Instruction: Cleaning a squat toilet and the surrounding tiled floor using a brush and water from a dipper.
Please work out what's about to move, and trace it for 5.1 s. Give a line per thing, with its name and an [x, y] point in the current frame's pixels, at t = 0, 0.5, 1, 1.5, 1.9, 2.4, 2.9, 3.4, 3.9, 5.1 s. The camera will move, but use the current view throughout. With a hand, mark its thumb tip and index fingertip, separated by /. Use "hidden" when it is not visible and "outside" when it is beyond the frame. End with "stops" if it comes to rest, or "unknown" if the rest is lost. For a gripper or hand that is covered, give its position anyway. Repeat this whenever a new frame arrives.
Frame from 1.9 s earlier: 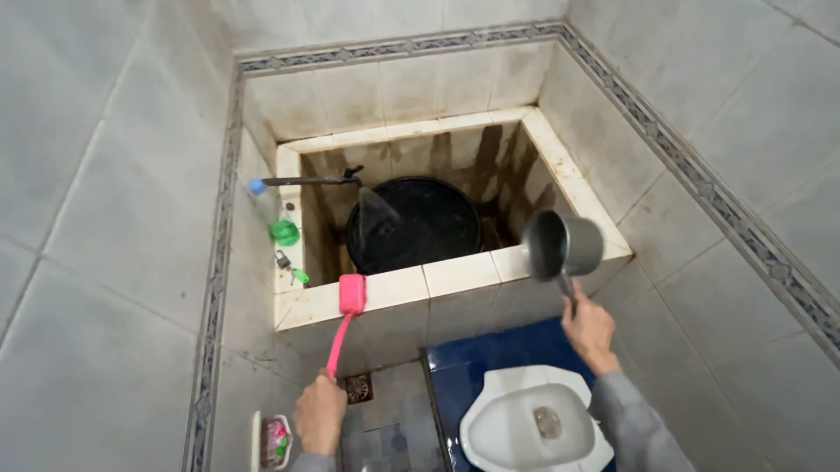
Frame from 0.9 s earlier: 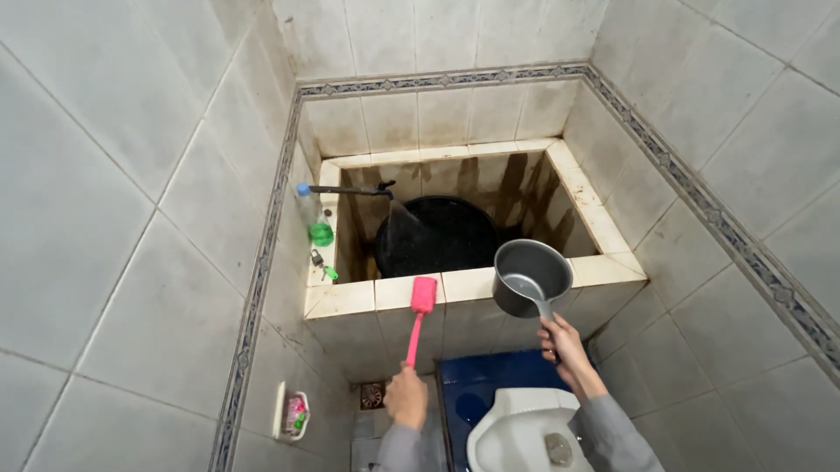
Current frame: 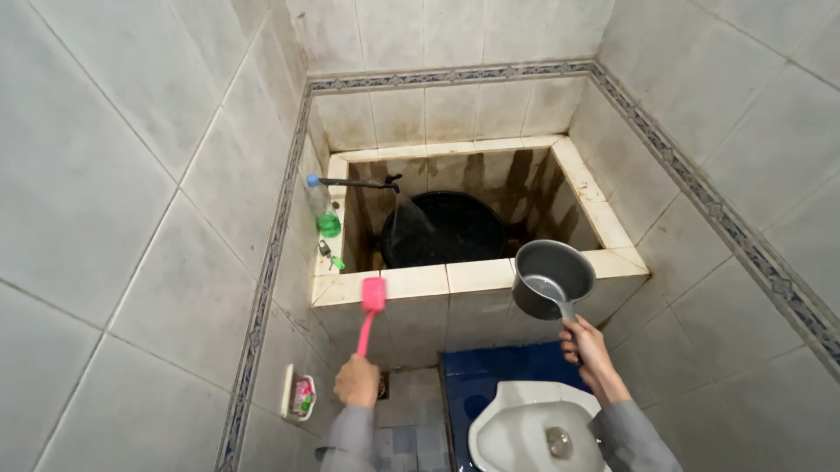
pink long-handled scrub brush: [369, 317] [456, 304] [398, 299] [382, 300] [443, 296] [432, 298] [419, 301] [412, 301] [417, 311] [410, 280]
gray plastic water dipper: [554, 282] [561, 280] [561, 287] [567, 292] [565, 295] [570, 303] [565, 302] [563, 309] [558, 318] [571, 288]
left hand: [366, 365]/[364, 367] [443, 333]/[444, 339] [397, 327]/[397, 335] [385, 340]/[385, 343] [432, 338]/[434, 340] [429, 336]/[426, 336] [412, 348]/[411, 347] [407, 350]/[407, 351] [410, 368]/[405, 360] [385, 287]/[382, 285]
right hand: [564, 320]/[565, 318] [572, 318]/[575, 314] [575, 323]/[577, 317] [577, 332]/[584, 333] [576, 333]/[583, 335] [580, 340]/[585, 339] [577, 343]/[583, 345] [575, 348]/[581, 349] [573, 357]/[581, 348] [581, 334]/[580, 329]

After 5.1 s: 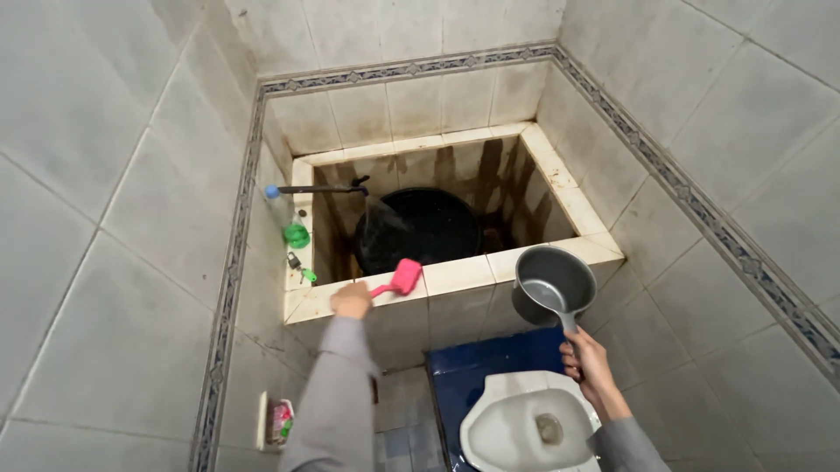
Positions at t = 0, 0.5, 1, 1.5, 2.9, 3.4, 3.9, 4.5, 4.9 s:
pink long-handled scrub brush: [388, 288] [418, 282] [355, 275] [375, 286] [450, 271] [430, 283] [458, 275] [494, 265] [473, 305]
gray plastic water dipper: [553, 287] [557, 285] [575, 277] [597, 308] [573, 293] [592, 299] [606, 308] [619, 323] [612, 309]
left hand: [363, 298]/[360, 295] [385, 284]/[373, 281] [313, 274]/[306, 280] [334, 280]/[313, 290] [410, 275]/[406, 283] [398, 282]/[387, 290] [419, 278]/[409, 286] [451, 280]/[451, 285] [423, 318]/[421, 316]
right hand: [565, 334]/[565, 328] [568, 329]/[567, 318] [581, 322]/[582, 315] [603, 351]/[608, 349] [571, 330]/[578, 335] [589, 339]/[595, 344] [607, 349]/[611, 354] [608, 362]/[619, 368] [597, 347]/[601, 349]

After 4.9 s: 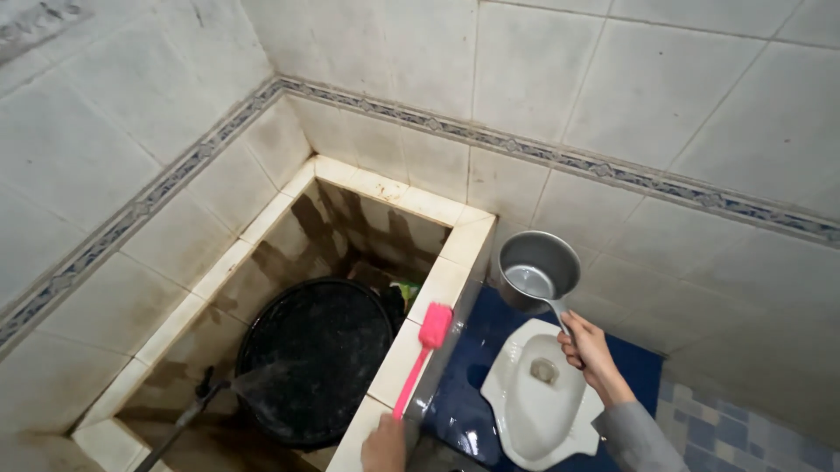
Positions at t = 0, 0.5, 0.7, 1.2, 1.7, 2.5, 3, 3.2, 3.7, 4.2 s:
pink long-handled scrub brush: [423, 358] [416, 372] [422, 331] [401, 334] [448, 253] [451, 247] [452, 243] [462, 247] [458, 252] [420, 310]
gray plastic water dipper: [538, 273] [542, 274] [550, 272] [553, 271] [590, 275] [619, 307] [613, 318] [612, 316] [603, 319] [581, 312]
left hand: [399, 419]/[394, 420] [396, 427]/[383, 433] [405, 387]/[398, 390] [381, 384]/[367, 395] [430, 287]/[424, 298] [435, 279]/[429, 288] [435, 280]/[426, 289] [441, 284]/[436, 291] [443, 289]/[434, 295] [391, 358]/[376, 368]
right hand: [562, 315]/[561, 309] [569, 317]/[573, 308] [575, 315]/[579, 306] [580, 312]/[582, 305] [616, 321]/[621, 315] [644, 354]/[647, 352] [639, 361]/[645, 362] [638, 360]/[643, 359] [631, 362]/[636, 362] [606, 353]/[602, 352]

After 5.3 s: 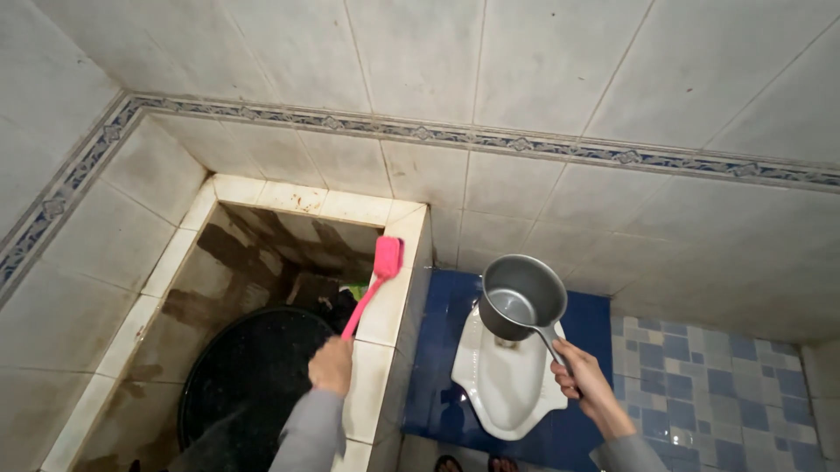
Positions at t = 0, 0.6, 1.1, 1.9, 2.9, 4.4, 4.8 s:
pink long-handled scrub brush: [374, 287] [385, 269] [371, 315] [386, 299] [383, 238] [392, 242] [349, 240]
gray plastic water dipper: [522, 299] [533, 309] [541, 312] [547, 326] [530, 318] [528, 325] [528, 333]
left hand: [352, 343]/[339, 357] [360, 322]/[364, 327] [352, 374]/[342, 383] [370, 339]/[362, 347] [371, 284]/[376, 283] [383, 287]/[370, 297] [346, 279]/[338, 296]
right hand: [555, 343]/[553, 336] [565, 354]/[562, 347] [571, 359]/[569, 354] [577, 371]/[576, 363] [562, 363]/[565, 357] [557, 369]/[555, 368] [558, 375]/[559, 371]

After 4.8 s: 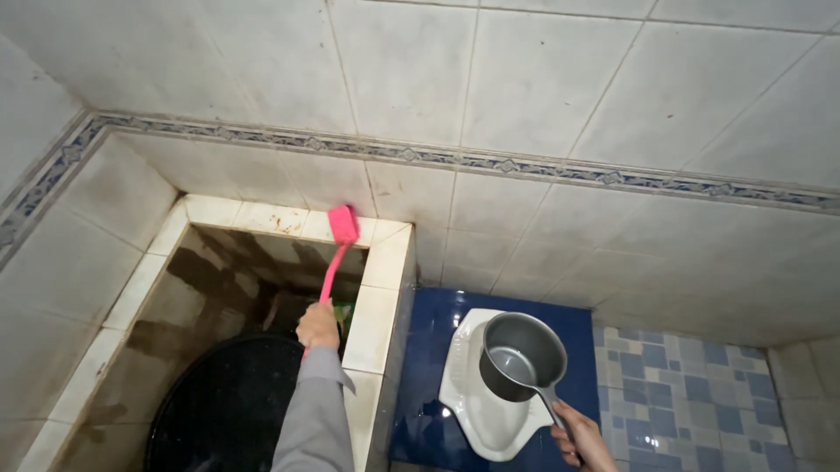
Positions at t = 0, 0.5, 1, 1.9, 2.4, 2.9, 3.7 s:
pink long-handled scrub brush: [337, 258] [409, 279] [361, 264] [359, 264] [369, 316] [355, 407] [355, 457]
gray plastic water dipper: [522, 358] [516, 357] [521, 360] [524, 351] [514, 353] [507, 363] [499, 366]
left hand: [333, 300]/[325, 317] [391, 322]/[376, 331] [351, 313]/[338, 326] [339, 301]/[345, 300] [351, 361]/[346, 370] outside outside
right hand: [554, 402]/[555, 397] [548, 403]/[543, 404] [551, 403]/[554, 400] [555, 397]/[555, 393] [545, 400]/[542, 405] [542, 408]/[538, 407] [537, 412]/[535, 414]

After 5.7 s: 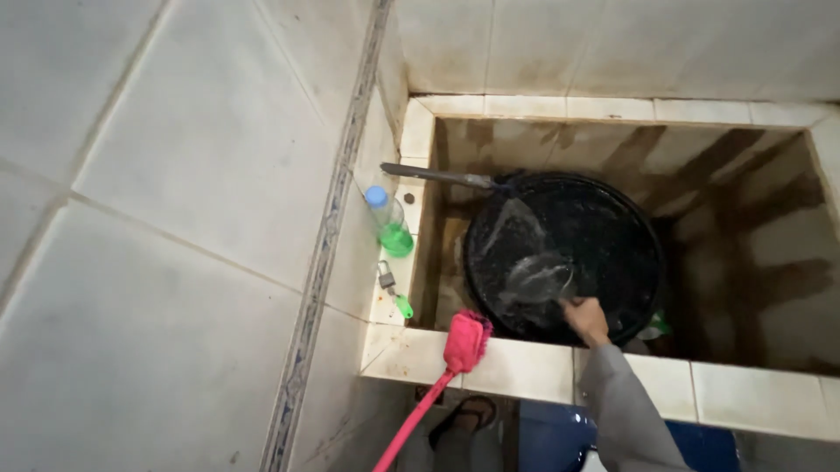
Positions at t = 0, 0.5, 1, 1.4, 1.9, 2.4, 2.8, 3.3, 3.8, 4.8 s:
pink long-handled scrub brush: hidden hidden [555, 395] [635, 410] [620, 417] [648, 455] [632, 459] [640, 465] [634, 467] [622, 471]
gray plastic water dipper: [541, 282] [617, 302] outside outside outside outside outside outside outside outside
right hand: [558, 299]/[564, 305] [637, 373]/[638, 366] outside outside outside outside outside outside outside outside

